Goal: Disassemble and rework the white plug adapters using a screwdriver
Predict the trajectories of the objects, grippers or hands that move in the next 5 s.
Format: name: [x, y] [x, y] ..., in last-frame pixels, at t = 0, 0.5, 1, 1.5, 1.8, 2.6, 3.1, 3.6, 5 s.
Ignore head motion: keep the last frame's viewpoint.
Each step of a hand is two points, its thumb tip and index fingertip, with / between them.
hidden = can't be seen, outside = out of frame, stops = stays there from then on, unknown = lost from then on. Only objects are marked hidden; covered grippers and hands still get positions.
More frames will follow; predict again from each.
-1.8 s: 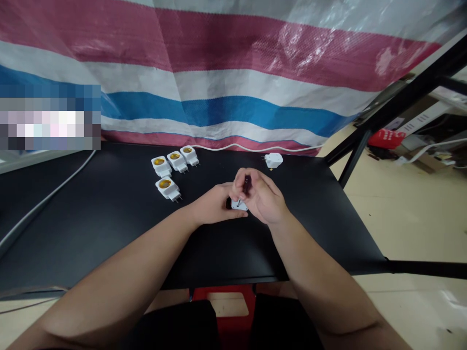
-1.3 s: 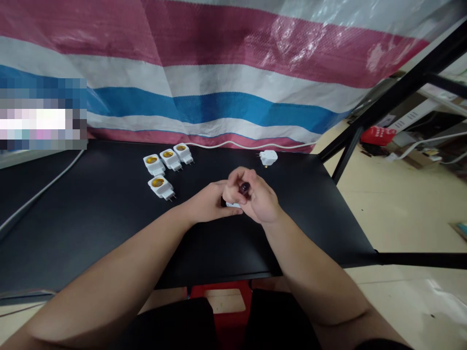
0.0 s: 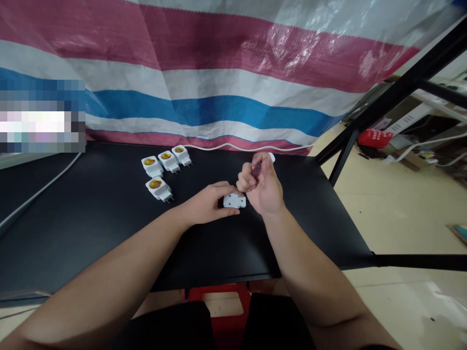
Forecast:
white plug adapter body: [233, 202] [233, 200] [232, 200] [232, 200] [232, 199] [229, 194] [222, 189] [222, 186] [220, 186]
white adapter back cover: [234, 201] [234, 199] [233, 199] [233, 199] [232, 198] [229, 193] [222, 187] stops
small screwdriver with dark handle: [250, 178] [250, 179] [250, 180] [247, 181] [252, 178] [237, 194] [236, 205] stops
left hand: [240, 214]/[241, 201] [240, 212]/[242, 194] [239, 211]/[243, 192] [239, 210]/[245, 195] [238, 209]/[241, 192] [222, 197]/[238, 188] [218, 190]/[230, 182] [223, 195]/[222, 175] [223, 195]/[224, 179]
right hand: [265, 156]/[255, 166] [260, 158]/[256, 165] [265, 152]/[260, 162] [262, 155]/[260, 165] [274, 147]/[266, 159] [236, 176]/[236, 174] [232, 180]/[231, 181] [225, 193]/[224, 185] [222, 192]/[223, 184]

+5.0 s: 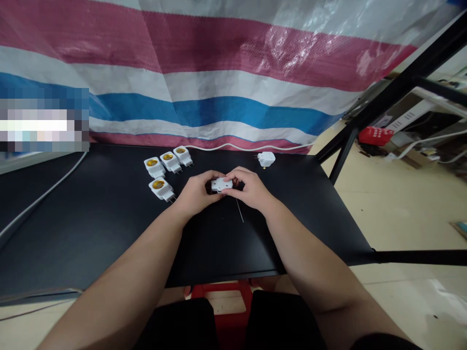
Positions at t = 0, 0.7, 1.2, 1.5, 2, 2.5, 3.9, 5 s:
white plug adapter body: [221, 186] [221, 185] [221, 183] [224, 182] [226, 182] [224, 182] [223, 180] [220, 171]
white adapter back cover: [222, 184] [222, 183] [221, 181] [224, 180] [226, 179] [225, 179] [240, 169] [238, 172]
left hand: [224, 194]/[225, 179] [224, 194]/[224, 180] [225, 194]/[222, 176] [225, 192]/[220, 174] [221, 177]/[219, 177] [219, 177]/[218, 178] [216, 176]/[214, 176] [216, 174]/[206, 175]
right hand: [223, 192]/[224, 184] [223, 193]/[229, 187] [223, 190]/[230, 184] [226, 188]/[230, 181] [227, 188]/[228, 180] [227, 187]/[229, 181] [237, 174]/[243, 171] [239, 169]/[241, 170]

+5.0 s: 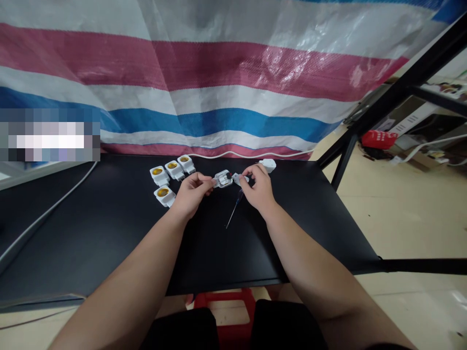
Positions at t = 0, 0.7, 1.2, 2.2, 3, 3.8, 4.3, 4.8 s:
white plug adapter body: [223, 179] [224, 181] [223, 182] [223, 188] [222, 188] [224, 189] stops
left hand: [218, 182]/[209, 183] [226, 193]/[218, 174] [224, 191]/[220, 175] [215, 189]/[222, 181] [227, 196]/[223, 181] [220, 188]/[221, 183] [222, 185]/[221, 183] [224, 185]/[220, 184]
right hand: [241, 176]/[243, 177] [229, 188]/[234, 187] [227, 190]/[234, 192] [237, 186]/[234, 180] [240, 187]/[239, 183] stops

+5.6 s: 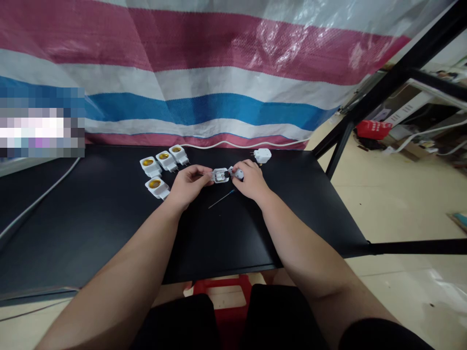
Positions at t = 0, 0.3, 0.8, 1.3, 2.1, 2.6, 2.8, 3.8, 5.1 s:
white plug adapter body: [220, 175] [219, 174] [219, 177] [220, 177] [219, 173] [216, 167] stops
left hand: [217, 175]/[212, 172] [212, 171]/[212, 169] [212, 172]/[210, 171] [216, 174]/[211, 172] [220, 183]/[211, 182] [217, 177]/[208, 171] [217, 179]/[210, 159] stops
right hand: [234, 177]/[232, 173] [234, 177]/[232, 173] [222, 180]/[222, 171] [225, 182]/[222, 175] [229, 177]/[220, 168] [216, 181]/[219, 178] [217, 181]/[221, 177] [218, 179]/[228, 177] [220, 181]/[229, 178]

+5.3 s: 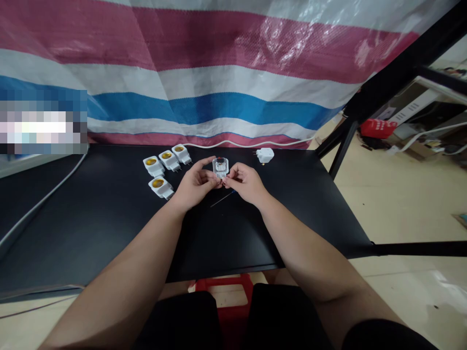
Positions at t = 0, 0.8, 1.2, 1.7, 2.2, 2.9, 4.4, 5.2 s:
left hand: [222, 181]/[216, 158] [222, 183]/[217, 160] [221, 185]/[218, 161] [221, 182]/[217, 160] [222, 181]/[217, 159] [222, 181]/[219, 159] [221, 176]/[217, 168] [222, 181]/[217, 169]
right hand: [222, 180]/[231, 178] [220, 182]/[231, 180] [220, 184]/[230, 181] [219, 183]/[234, 182] [222, 181]/[231, 180] [221, 181]/[234, 181] [226, 173]/[232, 168] [226, 174]/[231, 167]

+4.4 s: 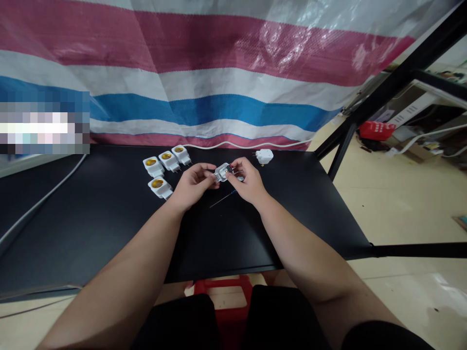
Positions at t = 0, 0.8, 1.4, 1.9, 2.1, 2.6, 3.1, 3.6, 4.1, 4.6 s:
right hand: [226, 174]/[231, 169] [225, 175]/[230, 168] [234, 172]/[235, 171] [237, 178]/[235, 175] [236, 179]/[235, 176] [237, 179]/[235, 175] [240, 180]/[236, 175] [240, 178]/[237, 174] stops

